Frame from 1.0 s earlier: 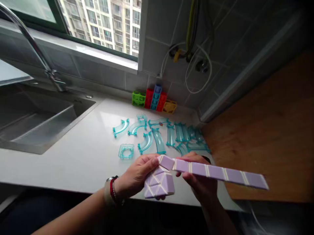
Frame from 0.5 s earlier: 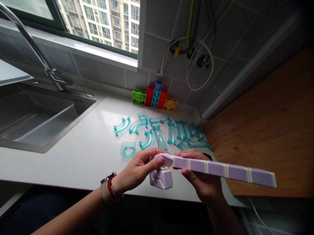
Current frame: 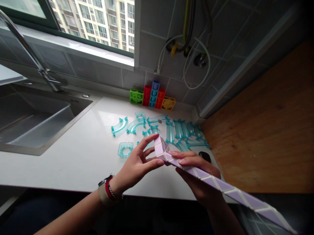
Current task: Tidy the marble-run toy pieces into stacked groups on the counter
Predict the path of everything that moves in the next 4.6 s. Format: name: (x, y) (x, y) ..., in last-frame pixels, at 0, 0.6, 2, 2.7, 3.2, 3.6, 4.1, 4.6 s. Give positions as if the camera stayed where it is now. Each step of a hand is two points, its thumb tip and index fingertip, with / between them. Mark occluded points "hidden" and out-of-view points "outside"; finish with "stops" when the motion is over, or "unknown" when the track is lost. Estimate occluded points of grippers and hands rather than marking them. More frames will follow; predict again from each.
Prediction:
purple and white snake twist puzzle: (177, 162) (170, 160) (170, 154) (172, 161) (165, 156) (166, 152) (164, 149) (164, 150)
left hand: (163, 160)/(160, 136) (160, 172)/(161, 139) (164, 161)/(158, 145) (166, 172)/(166, 157) (165, 163)/(162, 153) (163, 154)/(164, 147) (167, 162)/(165, 152) (167, 162)/(165, 154)
right hand: (179, 171)/(180, 165) (178, 172)/(179, 155) (173, 161)/(170, 156) (177, 168)/(175, 168) (175, 157)/(172, 158) (169, 162)/(170, 155) (176, 154)/(174, 150) (175, 154)/(175, 152)

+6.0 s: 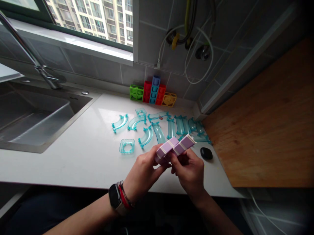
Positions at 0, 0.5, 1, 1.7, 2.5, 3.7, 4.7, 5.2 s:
purple and white snake twist puzzle: (173, 148) (168, 152) (171, 146) (170, 150) (167, 145) (170, 165) (170, 160) (171, 157)
left hand: (170, 164)/(169, 149) (168, 171)/(170, 155) (171, 165)/(170, 145) (169, 163)/(169, 150) (161, 156)/(154, 129) (175, 175)/(173, 151) (165, 163)/(170, 144) (162, 159)/(169, 146)
right hand: (170, 154)/(174, 158) (185, 151)/(187, 134) (192, 148)/(191, 138) (188, 165)/(199, 152) (187, 157)/(188, 149) (180, 157)/(177, 149) (178, 169)/(181, 161) (174, 164)/(177, 158)

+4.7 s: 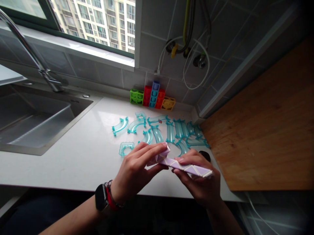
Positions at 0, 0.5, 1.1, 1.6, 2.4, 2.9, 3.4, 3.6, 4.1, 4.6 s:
purple and white snake twist puzzle: (169, 162) (170, 160) (165, 161) (167, 161) (163, 163) (164, 168) (164, 173) (166, 177) stops
left hand: (164, 165)/(169, 147) (161, 161)/(169, 149) (166, 166)/(165, 144) (162, 167)/(168, 147) (164, 165)/(163, 150) (166, 162)/(167, 160) (168, 162)/(172, 164) (170, 168)/(172, 174) (169, 167)/(174, 161) (169, 169)/(171, 156)
right hand: (176, 171)/(179, 163) (173, 166)/(175, 160) (177, 164)/(179, 157) (179, 161)/(181, 158) (169, 158)/(171, 153) (169, 162)/(168, 155) (178, 168)/(171, 156) (181, 176)/(174, 162) (178, 175)/(172, 159) (178, 170)/(174, 162)

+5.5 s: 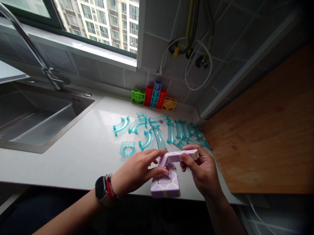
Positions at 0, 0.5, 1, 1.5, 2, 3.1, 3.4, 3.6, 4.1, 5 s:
purple and white snake twist puzzle: (167, 176) (172, 179) (169, 169) (168, 163) (177, 171) (171, 166) (172, 163) (172, 162) (171, 163) (171, 168)
left hand: (170, 173)/(170, 155) (173, 180)/(174, 157) (170, 172)/(167, 154) (166, 164)/(161, 144) (170, 170)/(172, 151) (168, 161)/(167, 151) (161, 153)/(162, 144) (162, 151)/(163, 144) (164, 162)/(163, 150) (167, 162)/(166, 150)
right hand: (183, 155)/(184, 150) (183, 156)/(187, 153) (180, 157)/(182, 161) (179, 159)/(178, 149) (186, 158)/(179, 154) (178, 167)/(177, 160) (181, 167)/(184, 152) (183, 157)/(178, 157) (182, 161)/(177, 159) (187, 173)/(176, 163)

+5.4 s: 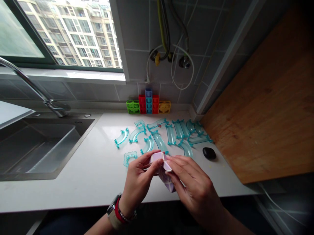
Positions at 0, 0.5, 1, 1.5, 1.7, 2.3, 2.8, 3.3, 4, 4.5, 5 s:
purple and white snake twist puzzle: (164, 168) (169, 165) (170, 169) (167, 171) (165, 165) (164, 161) (157, 170) (148, 173) (146, 193) (145, 174) (149, 172)
left hand: (161, 161)/(161, 152) (161, 164)/(161, 143) (166, 176)/(165, 153) (168, 181)/(166, 155) (166, 175)/(163, 152) (165, 172)/(161, 149) (158, 174)/(159, 149) (153, 183)/(151, 153) (147, 196)/(157, 162) (152, 194)/(148, 165) (161, 190)/(152, 156)
right hand: (174, 173)/(163, 161) (177, 158)/(173, 153) (177, 163)/(173, 160) (178, 169)/(169, 162) (175, 170)/(170, 159) (174, 168)/(170, 157) (171, 172)/(162, 158) (165, 173)/(149, 167) (152, 190)/(152, 190) (160, 186)/(159, 175) (166, 179)/(158, 166)

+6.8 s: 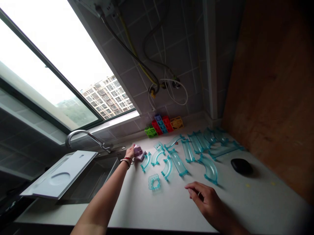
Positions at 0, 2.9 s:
purple and white snake twist puzzle: (139, 154) (130, 155)

